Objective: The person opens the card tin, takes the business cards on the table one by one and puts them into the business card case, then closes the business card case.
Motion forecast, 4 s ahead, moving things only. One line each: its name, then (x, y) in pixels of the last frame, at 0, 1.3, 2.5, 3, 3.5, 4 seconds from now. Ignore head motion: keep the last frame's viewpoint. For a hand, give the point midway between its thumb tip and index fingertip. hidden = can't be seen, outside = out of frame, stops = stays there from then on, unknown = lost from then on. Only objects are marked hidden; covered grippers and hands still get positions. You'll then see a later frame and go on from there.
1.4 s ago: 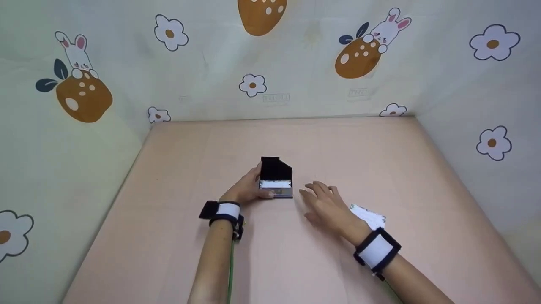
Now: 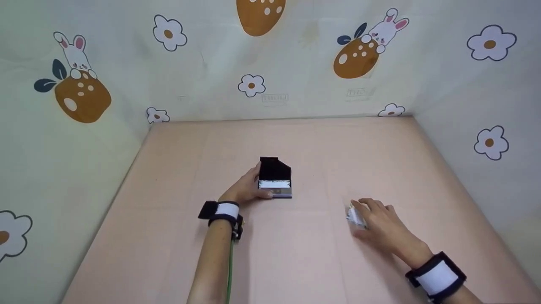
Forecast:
white patterned business card: (362, 218) (364, 217) (346, 210) (331, 200) (319, 188) (306, 178)
right hand: (350, 219) (368, 219) (353, 206) (336, 197) (323, 189) (310, 182)

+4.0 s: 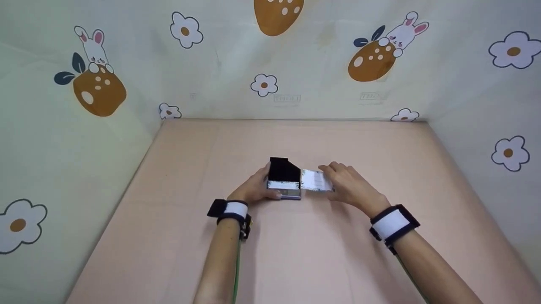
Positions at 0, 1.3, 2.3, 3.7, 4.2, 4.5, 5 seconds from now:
white patterned business card: (316, 181) (285, 175) (282, 180) hidden hidden hidden hidden
right hand: (320, 184) (290, 179) (288, 187) (294, 190) (301, 181) (303, 183) (301, 190)

